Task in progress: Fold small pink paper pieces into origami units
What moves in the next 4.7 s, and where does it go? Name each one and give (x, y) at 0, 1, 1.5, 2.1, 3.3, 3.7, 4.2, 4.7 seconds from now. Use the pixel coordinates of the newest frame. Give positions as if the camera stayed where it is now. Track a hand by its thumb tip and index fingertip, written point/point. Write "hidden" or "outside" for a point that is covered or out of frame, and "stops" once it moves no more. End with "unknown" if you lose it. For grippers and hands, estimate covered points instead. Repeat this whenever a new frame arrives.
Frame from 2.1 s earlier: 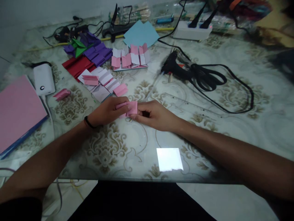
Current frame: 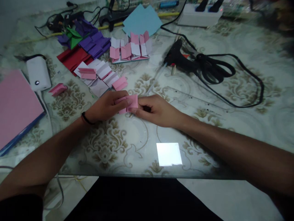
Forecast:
left hand: (132, 101)/(123, 107) (130, 101)/(121, 107) (130, 101)/(122, 108) (130, 101)/(121, 107) (130, 101)/(124, 108) (130, 101)/(121, 108) (131, 101)/(124, 108) (131, 102)/(131, 104)

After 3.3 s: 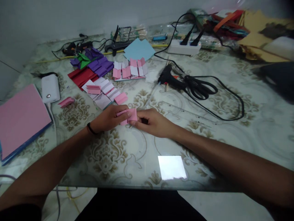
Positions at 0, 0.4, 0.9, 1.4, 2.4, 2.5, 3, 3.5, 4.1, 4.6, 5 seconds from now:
left hand: (131, 113)/(125, 119) (131, 113)/(123, 119) (132, 114)/(125, 119) (132, 114)/(131, 116) (130, 113)/(133, 109) (131, 113)/(132, 110) (131, 114)/(130, 116) stops

